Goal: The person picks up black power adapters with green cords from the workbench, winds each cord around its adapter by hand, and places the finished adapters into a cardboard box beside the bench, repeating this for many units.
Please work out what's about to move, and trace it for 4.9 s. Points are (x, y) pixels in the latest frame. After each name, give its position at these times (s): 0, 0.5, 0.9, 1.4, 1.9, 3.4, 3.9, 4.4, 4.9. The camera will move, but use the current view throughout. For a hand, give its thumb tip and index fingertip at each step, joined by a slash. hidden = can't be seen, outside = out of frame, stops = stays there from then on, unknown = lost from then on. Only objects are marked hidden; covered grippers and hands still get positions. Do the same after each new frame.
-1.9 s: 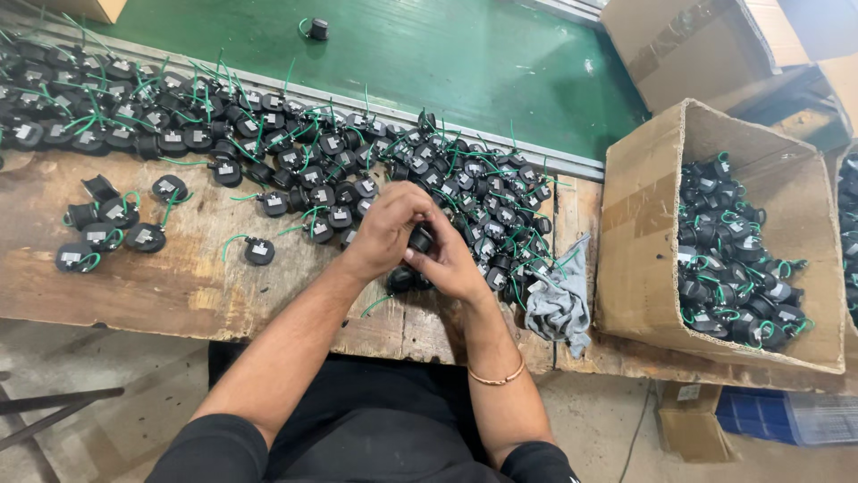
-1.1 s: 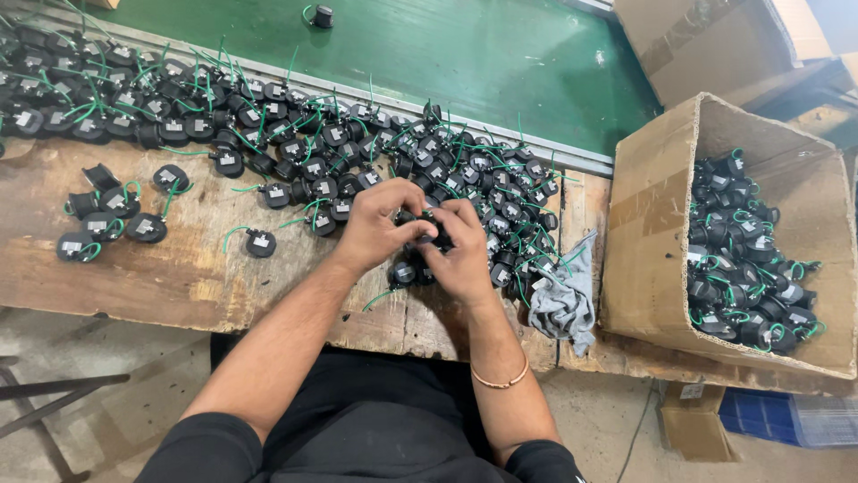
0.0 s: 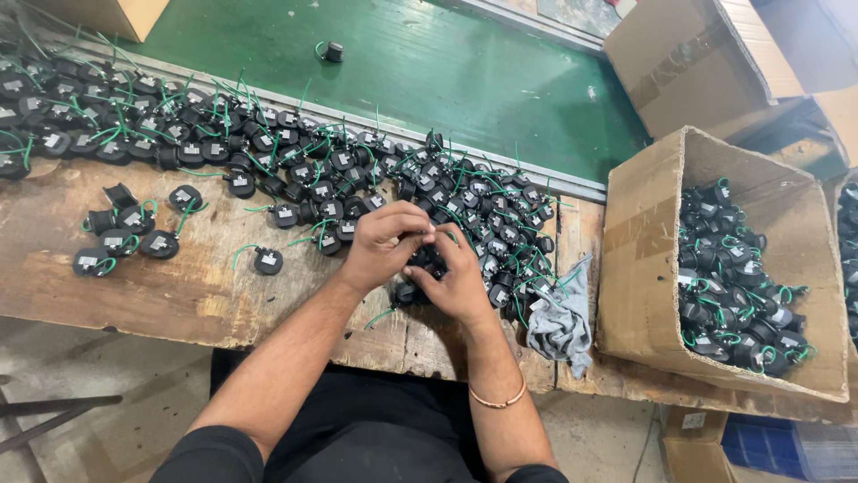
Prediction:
black adapter with green cord: (432, 258) (453, 252) (584, 236) hidden hidden hidden hidden hidden hidden
black adapter with green cord: hidden hidden hidden (447, 249) (433, 238) (460, 322) (498, 324) (534, 298) hidden
black adapter with green cord: hidden hidden hidden hidden hidden hidden hidden (468, 293) (471, 328)
left hand: (430, 238)/(429, 230) (445, 241)/(436, 228) (450, 236)/(449, 218) (452, 259)/(459, 237) (431, 219)/(428, 209) (472, 303)/(478, 296) (492, 322)/(483, 312) (468, 314)/(453, 295) (461, 304)/(460, 297)
right hand: (408, 272)/(423, 244) (432, 265)/(446, 237) (565, 243)/(590, 221) (692, 215)/(708, 200) (425, 262)/(437, 217) (449, 336)/(459, 303) (478, 340)/(491, 308) (518, 309)/(536, 268) (450, 353)/(462, 304)

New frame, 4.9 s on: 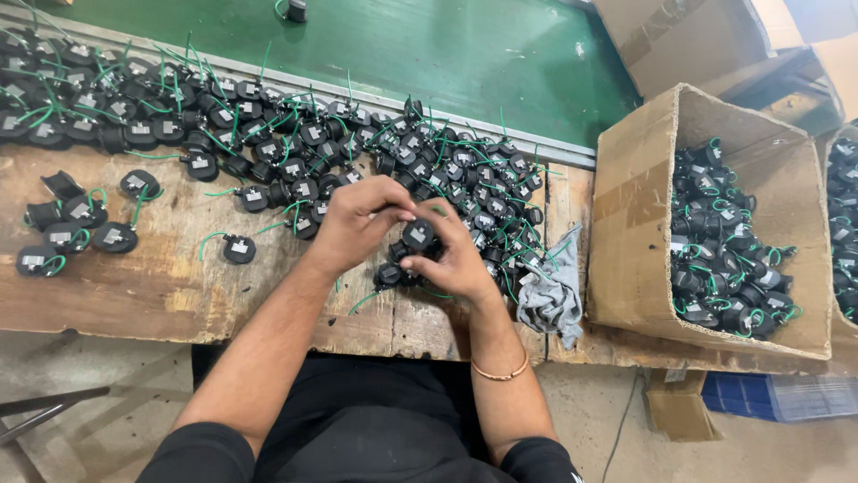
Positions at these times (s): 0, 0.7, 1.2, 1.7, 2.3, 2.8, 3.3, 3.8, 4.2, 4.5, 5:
black adapter with green cord: (420, 235) (425, 233) (419, 235) (473, 232) (421, 246) (434, 242) (486, 226) (452, 230) (468, 222) (463, 230) (489, 210)
black adapter with green cord: hidden hidden hidden (397, 255) (405, 240) (412, 226) (469, 206) (434, 214) (449, 206) (443, 215) (464, 196)
black adapter with green cord: hidden hidden hidden hidden hidden hidden (403, 250) (409, 233) (420, 228) (413, 236) (459, 215)
black adapter with green cord: hidden hidden hidden hidden hidden hidden (416, 210) hidden hidden hidden (400, 203)
left hand: (408, 211)/(405, 203) (406, 217)/(411, 212) (414, 226)/(410, 217) (408, 271)/(406, 252) (419, 214)/(421, 197) (414, 225)/(397, 209) (398, 239)/(397, 228) (402, 188)/(404, 177) (406, 222)/(408, 207) (414, 227)/(406, 213) (389, 191)/(404, 188)
right hand: (403, 261)/(412, 215) (412, 250)/(421, 223) (407, 247)/(421, 224) (438, 227)/(463, 223) (391, 255)/(409, 213) (401, 238)/(413, 206) (461, 216)/(468, 187) (422, 231)/(422, 199) (438, 226)/(447, 190) (431, 233)/(439, 199) (477, 214)/(484, 179)

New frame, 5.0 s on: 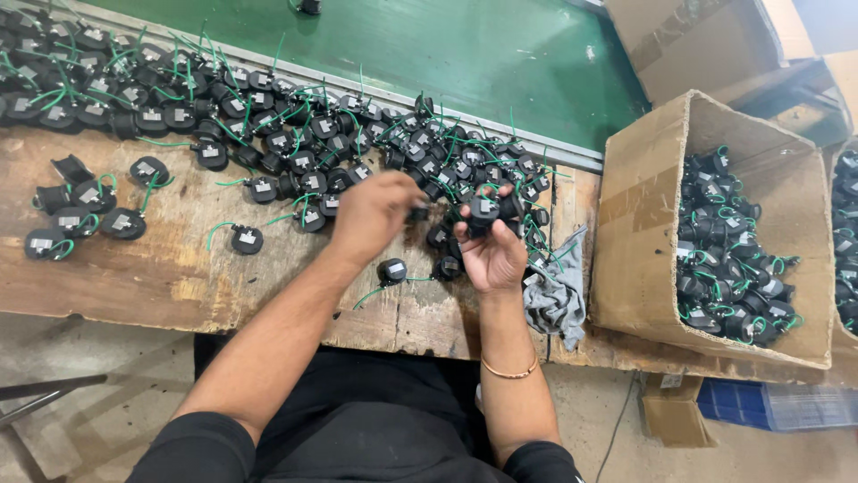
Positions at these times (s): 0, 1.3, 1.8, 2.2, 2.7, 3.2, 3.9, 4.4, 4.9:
black adapter with green cord: (509, 223) (460, 228) (548, 224) hidden hidden hidden hidden hidden hidden
black adapter with green cord: (484, 208) (467, 202) (553, 201) hidden hidden hidden hidden hidden hidden
black adapter with green cord: (479, 227) (443, 210) (530, 211) hidden hidden hidden hidden hidden hidden
black adapter with green cord: (417, 212) (437, 191) (515, 193) hidden hidden hidden hidden hidden hidden
black adapter with green cord: hidden hidden (414, 217) (416, 221) (408, 227) (421, 213) (431, 213) (425, 215) (408, 221)
left hand: (407, 200)/(423, 198) (421, 201)/(412, 189) (413, 204)/(404, 186) (418, 212)/(416, 206) (406, 198)/(405, 195) (408, 219)/(399, 202) (392, 179)/(397, 163) (391, 182)/(393, 167) (409, 210)/(401, 201)
right hand: (498, 227)/(505, 191) (425, 220)/(464, 182) (503, 209)/(555, 183) (700, 167)/(742, 141) (390, 247)/(397, 194) (400, 222)/(407, 201) (409, 213)/(419, 178) (406, 228)/(406, 204) (387, 237)/(410, 210)

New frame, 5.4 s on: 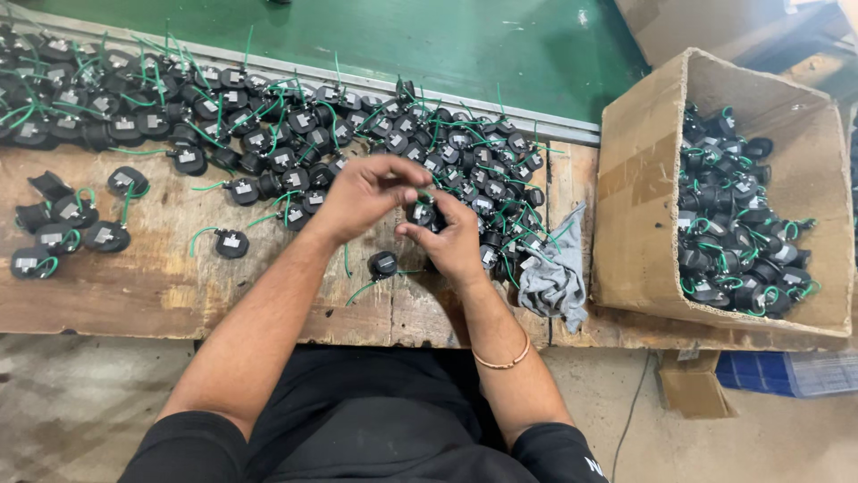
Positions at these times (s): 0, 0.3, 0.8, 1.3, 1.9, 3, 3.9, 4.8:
black adapter with green cord: (422, 212) (428, 217) (443, 209) (433, 218) (430, 208) (423, 212) hidden hidden
black adapter with green cord: (405, 91) (405, 91) (407, 91) (422, 204) (411, 195) (405, 205) hidden hidden
left hand: (413, 191)/(419, 176) (402, 99)/(397, 68) (402, 85)/(406, 79) (416, 181)/(421, 168) (407, 189)/(412, 178) (410, 192)/(397, 183) (366, 142)/(369, 109) (411, 198)/(402, 186)
right hand: (394, 229)/(419, 190) (403, 216)/(404, 189) (413, 203)/(423, 182) (404, 219)/(417, 192) (408, 204)/(417, 185) (391, 213)/(408, 190) (692, 179)/(726, 147) (404, 214)/(414, 177)

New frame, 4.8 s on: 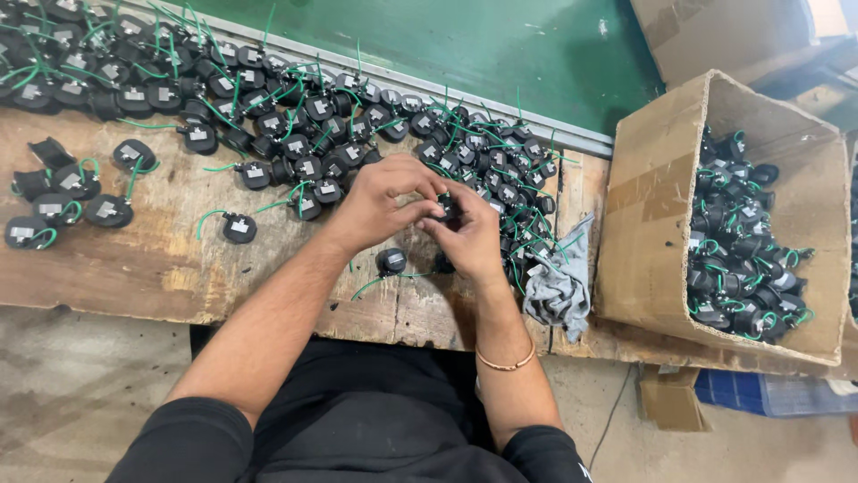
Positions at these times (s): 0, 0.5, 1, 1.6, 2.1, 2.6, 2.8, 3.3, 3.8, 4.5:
black adapter with green cord: (449, 208) (518, 187) (494, 209) hidden hidden hidden hidden hidden hidden hidden
black adapter with green cord: hidden (433, 176) (441, 196) (457, 214) (488, 204) (466, 237) (442, 227) (459, 230) (482, 223) (517, 212)
black adapter with green cord: (390, 262) (390, 262) (390, 262) (390, 262) (390, 262) (402, 200) (422, 197) (440, 224) (436, 226) (535, 233)
black adapter with green cord: (444, 263) (444, 263) (444, 263) (444, 263) (444, 263) hidden hidden hidden hidden (441, 216)
left hand: (435, 208)/(427, 196) (430, 194)/(424, 172) (427, 184)/(428, 173) (439, 221)/(438, 205) (413, 248)/(427, 222) (407, 219)/(414, 199) (425, 213)/(422, 180) (429, 198)/(430, 183) (441, 207)/(420, 196) (436, 231)/(438, 202)
right hand: (422, 222)/(437, 185) (483, 187)/(524, 157) (459, 208)/(482, 168) (442, 228)/(448, 196) (462, 216)/(502, 170) (432, 240)/(451, 213) (419, 239)/(447, 175) (421, 239)/(436, 206) (427, 226)/(445, 205) (501, 217)/(516, 206)

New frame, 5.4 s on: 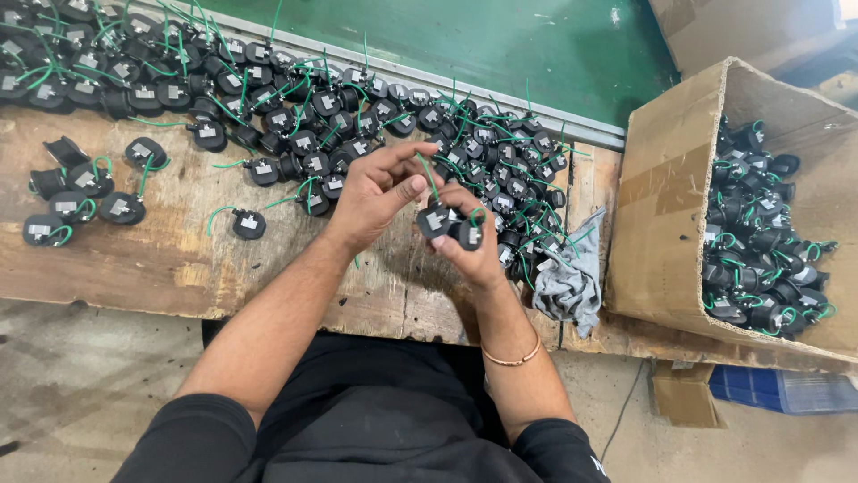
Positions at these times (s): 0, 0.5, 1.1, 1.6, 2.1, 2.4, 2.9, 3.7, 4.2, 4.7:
black adapter with green cord: (468, 233) (458, 242) (568, 191) (470, 219) (486, 217) (497, 220) (830, 200) hidden hidden hidden
black adapter with green cord: (436, 220) (429, 226) (546, 199) (451, 198) (471, 197) (481, 196) (805, 201) hidden hidden hidden
black adapter with green cord: hidden hidden (474, 225) (417, 212) (439, 218) (444, 210) (789, 204) hidden hidden hidden
bunch of black adapters with green cords: (76, 192) (76, 192) (76, 192) (76, 192) (76, 192) (76, 192) (76, 192) (86, 179) (261, 188) (253, 206)
black adapter with green cord: (248, 224) (248, 224) (248, 224) (248, 224) (248, 224) (248, 224) (248, 224) (248, 224) (289, 233) (292, 238)
left hand: (421, 177)/(430, 152) (438, 212)/(417, 197) (478, 229)/(485, 220) (421, 176)/(424, 167) (438, 211)/(422, 197) (434, 200)/(420, 187) (450, 200)/(444, 191) (88, 155)/(55, 140) (277, 168)/(252, 149) (264, 248)/(235, 199)
right hand: (439, 240)/(434, 209) (429, 239)/(439, 207) (558, 204)/(572, 170) (438, 218)/(444, 178) (456, 210)/(466, 181) (460, 205)/(475, 175) (788, 182)/outside (447, 267)/(447, 258) (366, 299)/(362, 291) (363, 300)/(357, 292)

